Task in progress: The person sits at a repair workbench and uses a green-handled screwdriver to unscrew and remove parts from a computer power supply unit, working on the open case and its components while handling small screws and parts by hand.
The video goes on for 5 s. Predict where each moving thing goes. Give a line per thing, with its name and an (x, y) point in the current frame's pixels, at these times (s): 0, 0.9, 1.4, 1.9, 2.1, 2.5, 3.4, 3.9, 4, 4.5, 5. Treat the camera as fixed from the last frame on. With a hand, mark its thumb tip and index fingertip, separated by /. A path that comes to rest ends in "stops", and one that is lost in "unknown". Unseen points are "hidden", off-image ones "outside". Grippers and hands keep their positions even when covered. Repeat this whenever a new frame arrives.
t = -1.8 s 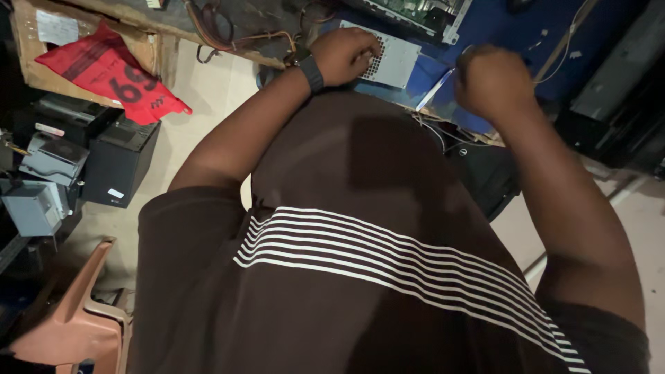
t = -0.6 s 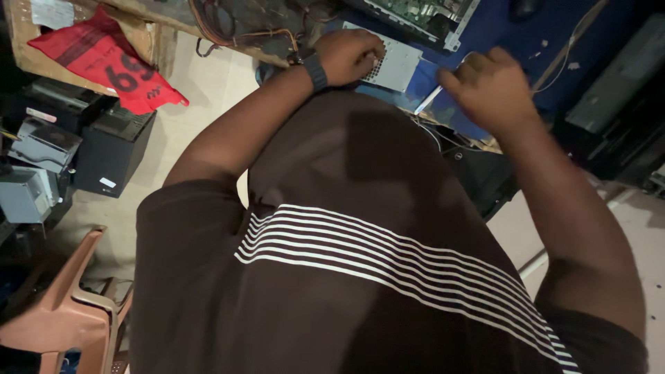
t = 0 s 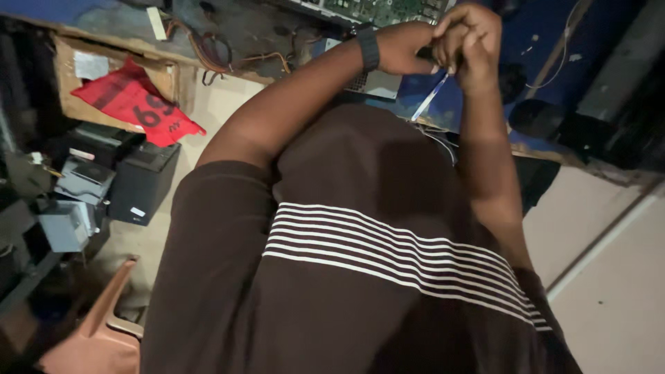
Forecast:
green-handled screwdriver: (434, 53) (436, 55) (437, 55) (442, 61) (445, 57) (449, 68) (459, 70) (461, 89) (466, 93) (457, 130) (448, 134)
left hand: (436, 75)/(446, 60) (444, 81)/(462, 49) (431, 64)/(429, 43) (439, 76)/(458, 45) (435, 70)/(439, 43) (427, 74)/(444, 48) (424, 73)/(439, 50) (383, 62)/(391, 55) (387, 62)/(393, 56) (396, 64)/(401, 53) (397, 56)/(402, 44)
right hand: (471, 44)/(448, 33) (462, 53)/(448, 65) (466, 38)/(449, 44) (473, 34)/(449, 64) (468, 35)/(462, 43) (465, 81)/(459, 55) (449, 71)/(462, 57) (458, 93)/(468, 84) (466, 99)/(476, 91) (467, 131)/(476, 126) (455, 135)/(463, 129)

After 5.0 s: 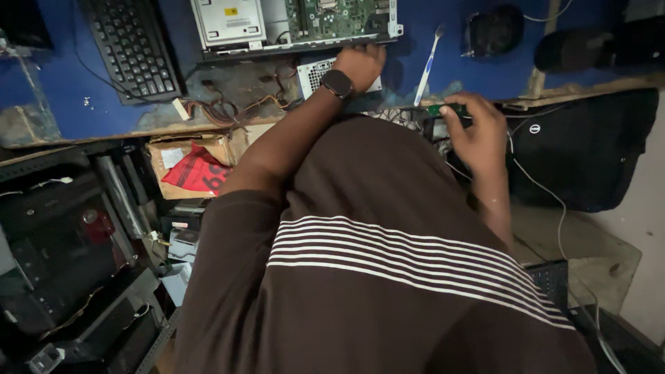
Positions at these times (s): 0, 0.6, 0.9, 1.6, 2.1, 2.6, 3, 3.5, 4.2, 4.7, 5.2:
green-handled screwdriver: (436, 110) (432, 117) (427, 120) (437, 105) (449, 41) (446, 32) (457, 34) (461, 45) (446, 59) (435, 59) (432, 50)
left hand: (376, 60)/(377, 47) (357, 53)/(357, 45) (351, 61)/(359, 46) (388, 53)/(388, 46) (157, 87)/(146, 86) (148, 91)/(137, 96) (140, 96)/(129, 100) (187, 90)/(170, 89) (291, 77)/(284, 67) (296, 73)/(293, 63) (325, 86)/(326, 77)
right hand: (444, 108)/(451, 98) (440, 115)/(446, 106) (435, 121)/(440, 111) (446, 100)/(452, 90) (481, 23)/(489, 18) (485, 8)/(487, 12) (493, 18)/(495, 19) (479, 50)/(496, 34) (456, 62)/(469, 50) (441, 65)/(448, 53) (470, 22)/(447, 43)

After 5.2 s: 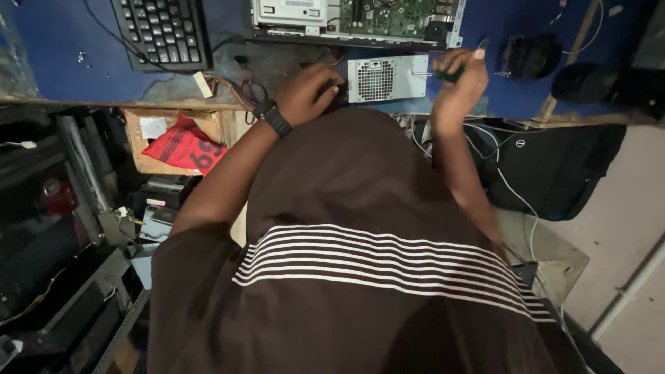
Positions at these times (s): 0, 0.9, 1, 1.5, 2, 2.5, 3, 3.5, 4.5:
green-handled screwdriver: (444, 75) (444, 66) (446, 66) (446, 69) (429, 61) (433, 58) (423, 57) (427, 48) (429, 59)
left hand: (333, 90)/(336, 81) (335, 85)/(338, 74) (335, 82)/(336, 72) (334, 94)/(337, 83) (339, 85)/(341, 73) (383, 71)/(388, 61) (419, 64)/(434, 49) (429, 58)/(426, 48) (412, 67)/(425, 38)
right hand: (484, 58)/(459, 71) (474, 48)/(467, 65) (472, 43)/(465, 51) (498, 53)/(468, 67) (434, 36)/(443, 67) (429, 55)/(447, 20) (436, 77)/(419, 50) (432, 33)/(436, 31) (430, 64)/(432, 42)

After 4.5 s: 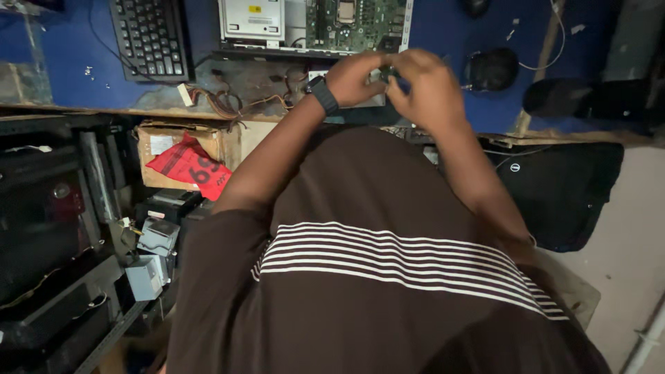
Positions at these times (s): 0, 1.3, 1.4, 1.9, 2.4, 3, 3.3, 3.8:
green-handled screwdriver: (390, 75) (386, 71) (386, 71) (387, 74) (386, 75) (395, 77) (408, 83) (420, 90)
left hand: (386, 87)/(395, 61) (381, 87)/(382, 69) (382, 85)/(374, 69) (379, 88)/(376, 70) (380, 88)/(377, 69) (358, 92)/(364, 81) (363, 90)/(361, 88) (370, 89)/(372, 76)
right hand: (391, 79)/(391, 59) (395, 75)/(392, 55) (387, 79)/(391, 57) (383, 85)/(388, 65) (381, 88)/(387, 61) (396, 82)/(406, 53) (408, 89)/(423, 59) (421, 96)/(440, 68)

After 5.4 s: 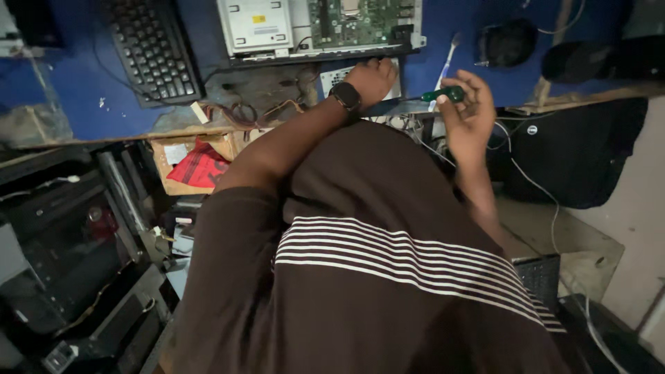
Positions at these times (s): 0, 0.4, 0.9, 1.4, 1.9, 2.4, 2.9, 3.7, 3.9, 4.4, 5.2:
green-handled screwdriver: (434, 96) (422, 77) (423, 76) (427, 88) (437, 77) (435, 73) (424, 71) (398, 72) (398, 72) (411, 60) (414, 61)
left hand: (384, 80)/(390, 65) (226, 81)/(224, 79) unknown
right hand: (442, 98)/(462, 73) (437, 75)/(445, 58) (445, 71)/(452, 56) (455, 78)/(464, 66) (447, 79)/(465, 64) (441, 76)/(456, 62) (431, 69)/(436, 67) (429, 67)/(416, 82) (426, 74)/(417, 88) (443, 48)/(448, 63) (428, 45)/(436, 44)

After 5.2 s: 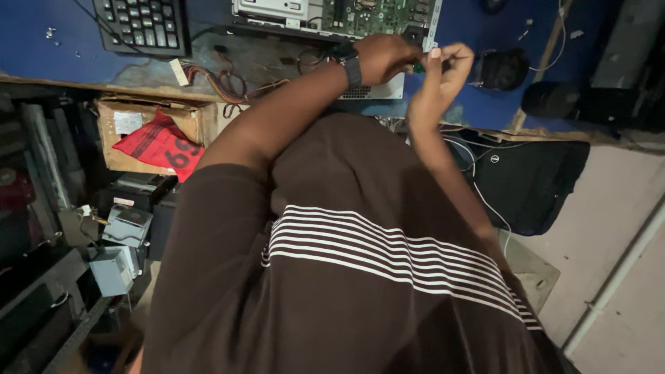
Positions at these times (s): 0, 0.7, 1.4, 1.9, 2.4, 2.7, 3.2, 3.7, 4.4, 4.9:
green-handled screwdriver: (419, 68) (418, 47) (410, 59) (414, 59) (418, 58) (425, 59) (424, 55) (423, 56) (414, 56) (419, 53)
left hand: (410, 71)/(421, 60) (406, 69)/(402, 52) (403, 66)/(411, 48) (408, 66)/(413, 47) (404, 70)/(409, 46) (402, 74)/(404, 53) (403, 74)/(397, 53) (402, 71)/(397, 46) (402, 73)/(405, 53) (400, 71)/(402, 52)
right hand: (436, 54)/(443, 55) (433, 12)/(417, 35) (427, 72)/(410, 56) (424, 74)/(417, 60) (422, 66)/(421, 51) (414, 66)/(424, 45) (416, 60)/(422, 46) (414, 62)/(421, 41) (419, 62)/(424, 40) (418, 63)/(428, 41)

